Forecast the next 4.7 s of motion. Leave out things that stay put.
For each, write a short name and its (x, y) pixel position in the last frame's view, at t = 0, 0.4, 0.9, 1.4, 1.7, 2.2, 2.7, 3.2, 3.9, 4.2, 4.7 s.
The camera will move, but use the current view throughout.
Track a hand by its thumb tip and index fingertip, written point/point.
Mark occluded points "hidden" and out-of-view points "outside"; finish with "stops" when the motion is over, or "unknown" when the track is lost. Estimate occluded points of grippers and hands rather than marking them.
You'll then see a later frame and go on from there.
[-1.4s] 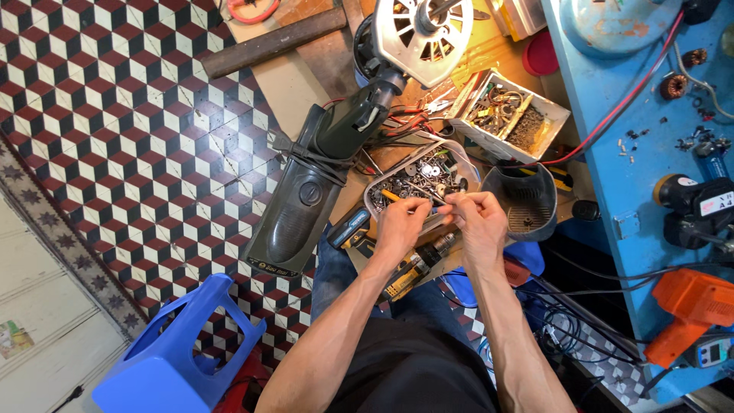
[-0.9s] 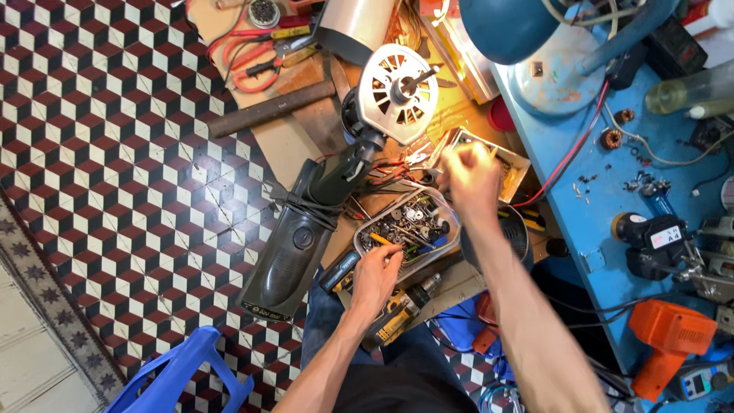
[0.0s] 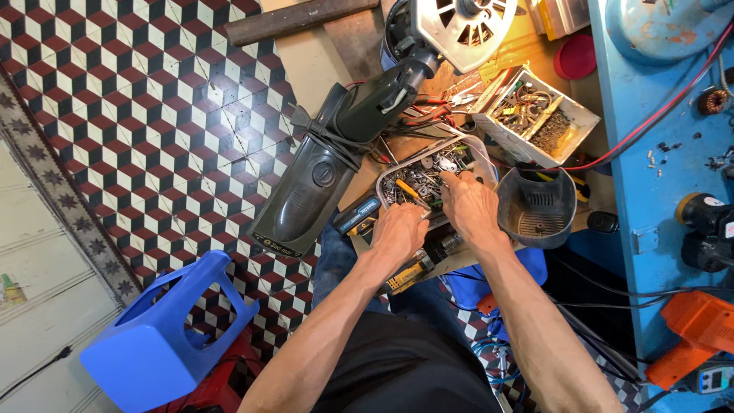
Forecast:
small yellow-handled screwdriver: (408, 189) (408, 189) (408, 189) (408, 189) (408, 189) (408, 189) (408, 189) (428, 172) (423, 175) (459, 180) (442, 180)
left hand: (425, 225)/(419, 223) (410, 221)/(411, 212) (403, 230)/(399, 211) (405, 232)/(401, 212) (405, 233)/(402, 212) (406, 232)/(403, 212) (405, 232)/(402, 213) (395, 219)/(385, 215) (394, 221)/(387, 221) stops
right hand: (443, 191)/(443, 178) (437, 189)/(446, 178) (447, 175)/(455, 170) (444, 183)/(451, 180) (451, 182)/(459, 173) (441, 196)/(442, 194) (433, 192)/(439, 187) (423, 178)/(432, 175) (421, 177)/(421, 171) (455, 179)/(460, 175) (411, 183)/(408, 173)

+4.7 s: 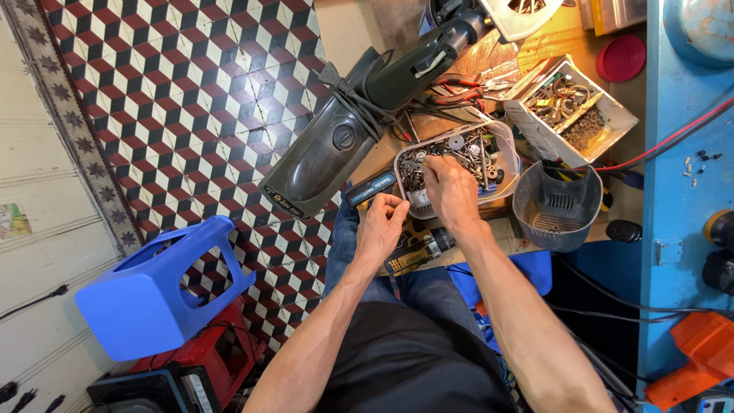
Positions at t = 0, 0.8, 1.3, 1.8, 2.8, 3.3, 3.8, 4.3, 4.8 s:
small yellow-handled screwdriver: (464, 172) (436, 167) (429, 160) (420, 163) (455, 197) (463, 204) (458, 195) (454, 186) (449, 176)
left hand: (406, 204)/(399, 207) (407, 205)/(401, 208) (409, 205)/(403, 208) (409, 206)/(403, 209) (426, 196)/(427, 186) (429, 201)/(439, 205) (405, 203)/(411, 201) (411, 208)/(417, 205) (410, 207)/(416, 206)
right hand: (431, 169)/(430, 159) (442, 175)/(443, 161) (424, 164)/(428, 161) (419, 169)/(419, 159) (441, 198)/(438, 198) (443, 203)/(443, 203) (437, 184)/(436, 168) (455, 173)/(458, 174) (448, 176)/(451, 171)

